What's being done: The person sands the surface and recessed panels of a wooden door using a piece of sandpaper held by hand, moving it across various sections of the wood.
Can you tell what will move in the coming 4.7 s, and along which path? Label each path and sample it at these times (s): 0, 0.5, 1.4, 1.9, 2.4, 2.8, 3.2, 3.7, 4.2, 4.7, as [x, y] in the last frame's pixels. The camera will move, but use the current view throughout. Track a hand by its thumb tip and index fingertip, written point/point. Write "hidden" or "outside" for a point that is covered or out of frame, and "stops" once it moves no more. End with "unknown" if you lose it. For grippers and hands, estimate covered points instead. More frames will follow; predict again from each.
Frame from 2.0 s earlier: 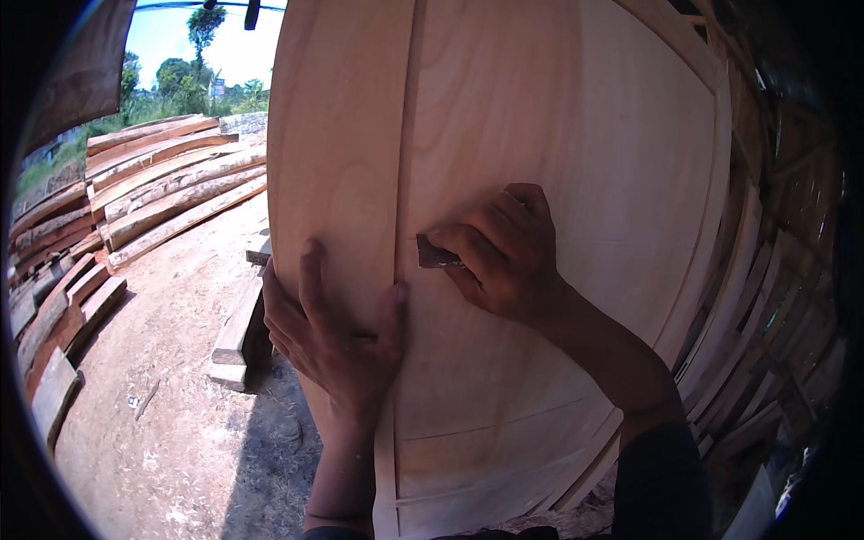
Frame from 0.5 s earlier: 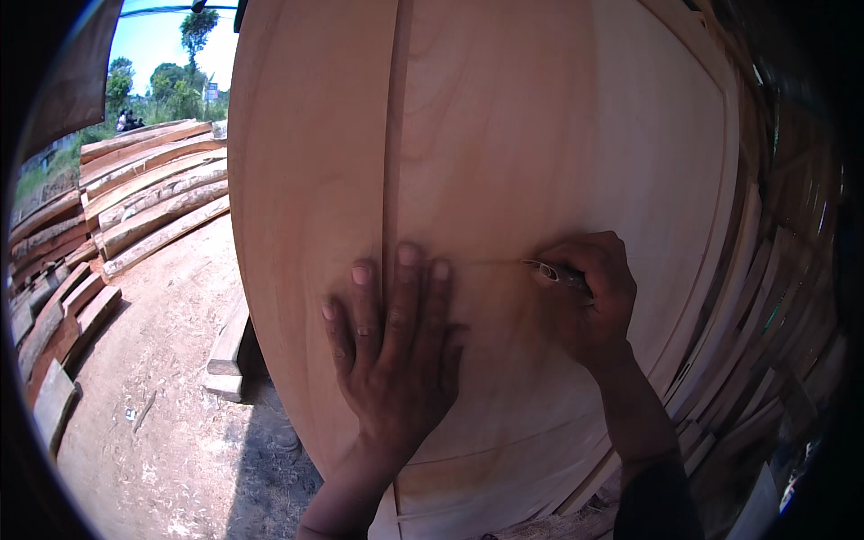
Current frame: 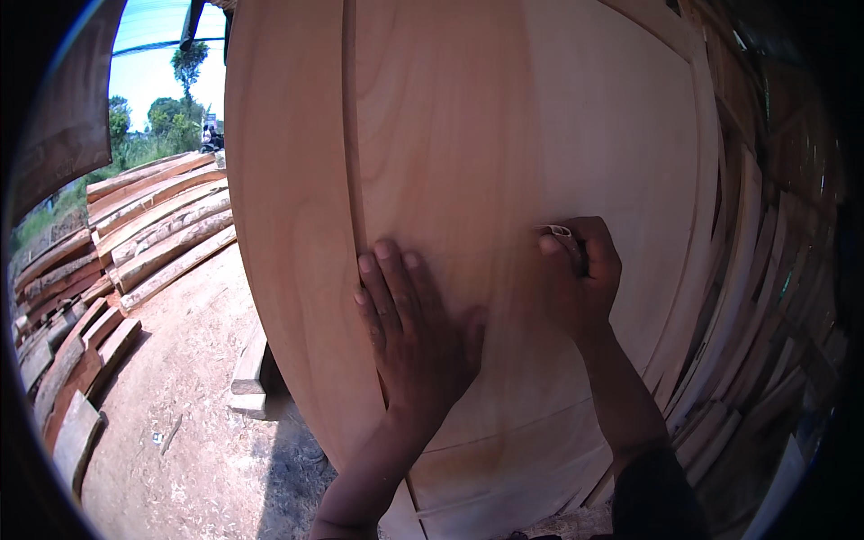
folded dark red sandpaper: [562, 239] [537, 270] [491, 445] [447, 456] [448, 453] [433, 455] [459, 450] [442, 458] [553, 491] [478, 465]
left hand: [476, 311]/[406, 254] [470, 330]/[421, 275] [395, 405]/[307, 390] [403, 413]/[297, 394] [405, 411]/[302, 393] [395, 406]/[298, 395] [404, 410]/[300, 391] [395, 407]/[295, 390] [370, 408]/[268, 390] [309, 392]/[261, 359]
right hand: [545, 239]/[551, 235] [525, 264]/[532, 255] [492, 443]/[491, 438] [456, 451]/[448, 449] [452, 451]/[441, 448] [449, 452]/[437, 447] [473, 447]/[465, 445] [463, 451]/[455, 448] [555, 480]/[551, 479] [493, 449]/[491, 455]

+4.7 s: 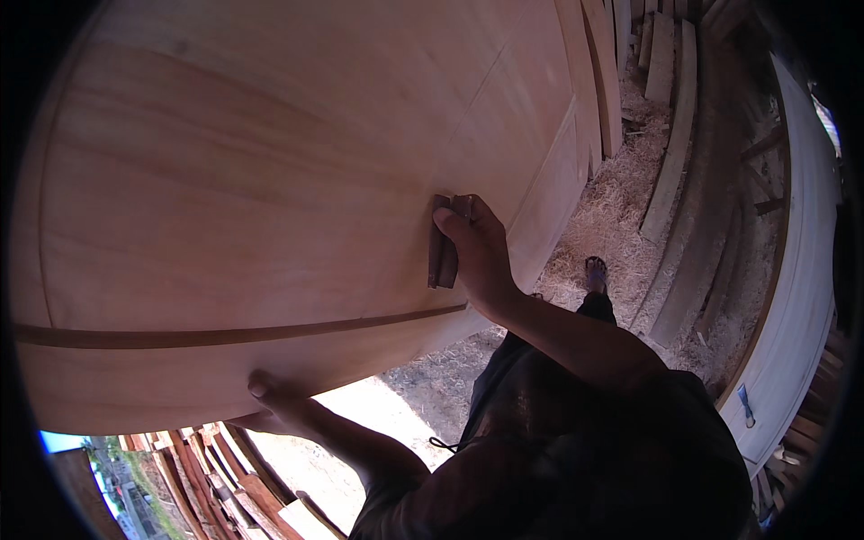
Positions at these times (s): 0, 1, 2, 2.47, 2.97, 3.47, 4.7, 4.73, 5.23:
folded dark red sandpaper: [444, 243] [401, 268] [469, 133] [448, 170] [484, 92] [494, 86] [503, 71] [492, 88] [489, 91]
left hand: [243, 370]/[212, 385] [237, 377]/[233, 360] [234, 379]/[222, 370] [234, 385]/[227, 376] [237, 390]/[226, 383] [240, 382]/[227, 371] [237, 385]/[236, 367] [240, 386]/[238, 369] [237, 381]/[231, 376]
right hand: [441, 210]/[447, 218] [411, 220]/[421, 235] [473, 111]/[474, 125] [463, 126]/[463, 137] [492, 69]/[487, 83] [501, 66]/[497, 77] [511, 51]/[511, 63] [501, 63]/[502, 76] [503, 51]/[504, 64]

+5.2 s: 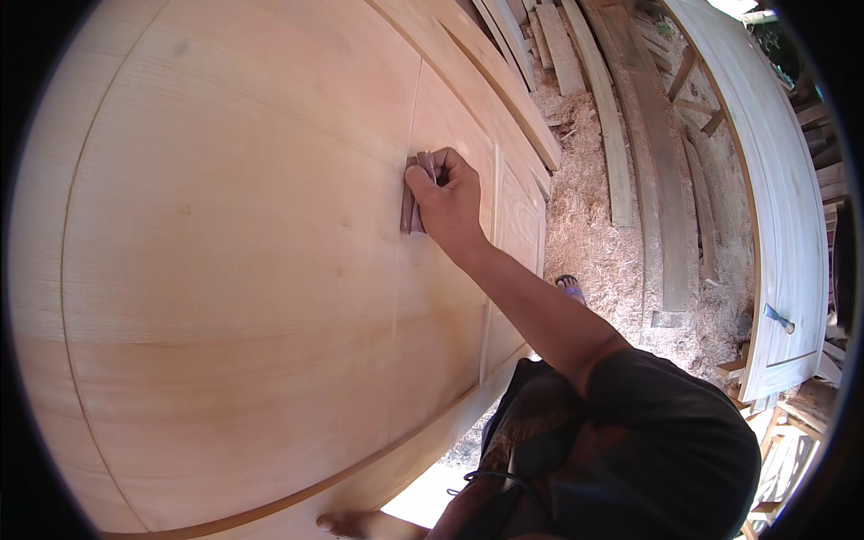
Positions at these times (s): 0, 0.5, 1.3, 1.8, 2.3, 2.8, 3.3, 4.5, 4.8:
folded dark red sandpaper: [416, 194] [422, 111] [415, 100] [418, 102] [420, 98] [416, 94] [420, 94] [414, 139] [418, 100]
left hand: [304, 517]/[296, 512] [299, 521]/[291, 519] [299, 529]/[296, 527] [300, 531]/[295, 529] [305, 536]/[289, 528] stops
right hand: [412, 151]/[418, 162] [416, 94]/[420, 104] [419, 75]/[420, 85] [418, 81]/[419, 91] [418, 72]/[420, 90] [417, 71]/[420, 89] [418, 71]/[418, 88] [416, 94]/[424, 112] [421, 83]/[426, 103]

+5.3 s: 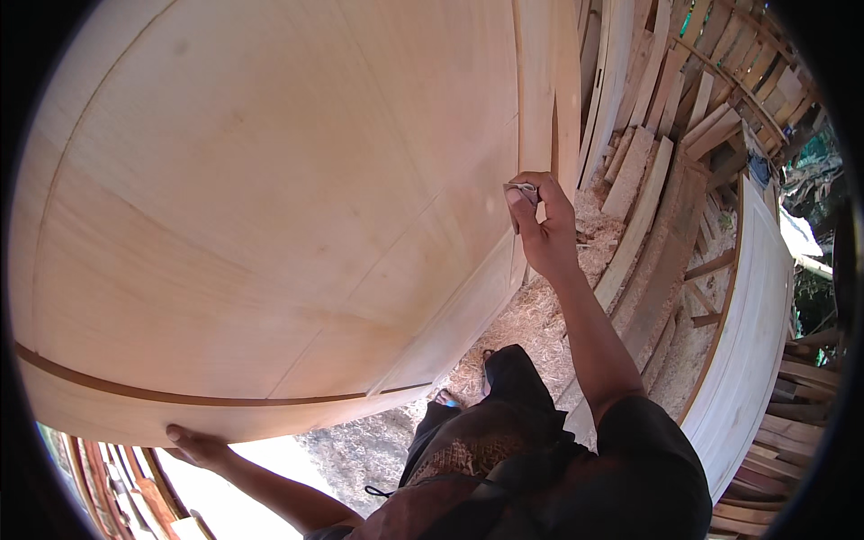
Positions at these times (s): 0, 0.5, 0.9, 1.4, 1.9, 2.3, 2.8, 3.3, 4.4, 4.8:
folded dark red sandpaper: [520, 200] [490, 165] [493, 166] [452, 198] [364, 293] [352, 301] [332, 323] [308, 353] [303, 365] [347, 318]
left hand: [164, 428]/[155, 427] [224, 426]/[211, 456] [232, 416]/[211, 452] [232, 399]/[213, 447] [236, 388]/[211, 443] [245, 368]/[211, 435] [246, 371]/[211, 432] [248, 368]/[211, 433] [254, 375]/[215, 429] [256, 375]/[217, 429]
right hand: [512, 191]/[510, 187] [490, 161]/[484, 157] [489, 163]/[485, 160] [450, 191]/[445, 194] [370, 276]/[360, 287] [359, 279]/[344, 299] [335, 306]/[326, 321] [312, 335]/[304, 348] [309, 346]/[295, 362] [350, 300]/[337, 316]

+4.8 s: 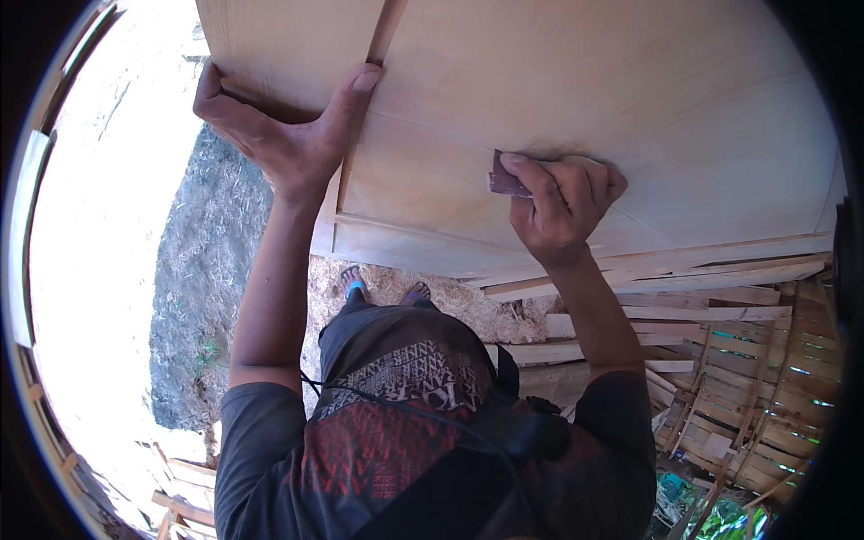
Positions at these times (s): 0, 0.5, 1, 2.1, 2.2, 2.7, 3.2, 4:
folded dark red sandpaper: [509, 174] [490, 167] [496, 168] [481, 159] [513, 177] [468, 154] [398, 135] [592, 279]
left hand: [371, 76]/[227, 54] [375, 76]/[225, 53] [359, 68]/[217, 55] [370, 72]/[225, 56] [371, 72]/[225, 56] [377, 68]/[227, 55] [384, 75]/[238, 54] [539, 222]/[550, 179]
right hand: [528, 169]/[515, 165] [517, 169]/[502, 159] [522, 174]/[510, 162] [488, 157]/[479, 148] [508, 167]/[498, 157] [470, 147]/[460, 142] [426, 133]/[416, 124] [583, 273]/[586, 273]

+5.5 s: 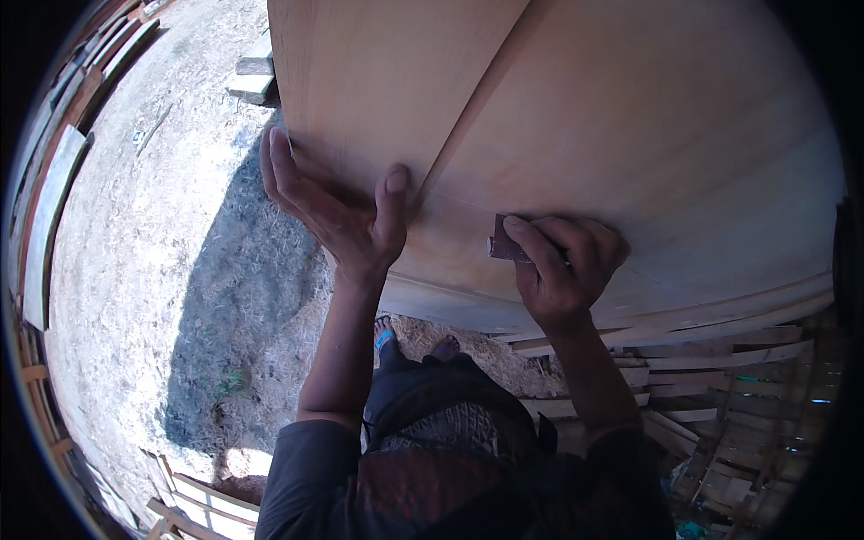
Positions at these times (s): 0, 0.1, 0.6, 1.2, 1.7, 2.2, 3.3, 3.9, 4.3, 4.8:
folded dark red sandpaper: [509, 239] [512, 240] [480, 227] [453, 224] [472, 232] [559, 259] [601, 275] [660, 368] [608, 338] [588, 327]
left hand: [406, 169]/[284, 135] [408, 164]/[287, 120] [424, 167]/[309, 124] [392, 164]/[298, 132] [354, 158]/[277, 135] [335, 146]/[246, 137] [351, 142]/[235, 134] [475, 215]/[358, 171] [610, 277]/[633, 258] [530, 264]/[488, 226]
right hand: [519, 235]/[510, 224] [519, 237]/[510, 225] [494, 225]/[473, 207] [486, 229]/[468, 210] [493, 237]/[489, 226] [566, 261]/[573, 252] [608, 275]/[617, 271] [655, 363]/[659, 360] [604, 337]/[607, 333] [582, 327]/[582, 322]

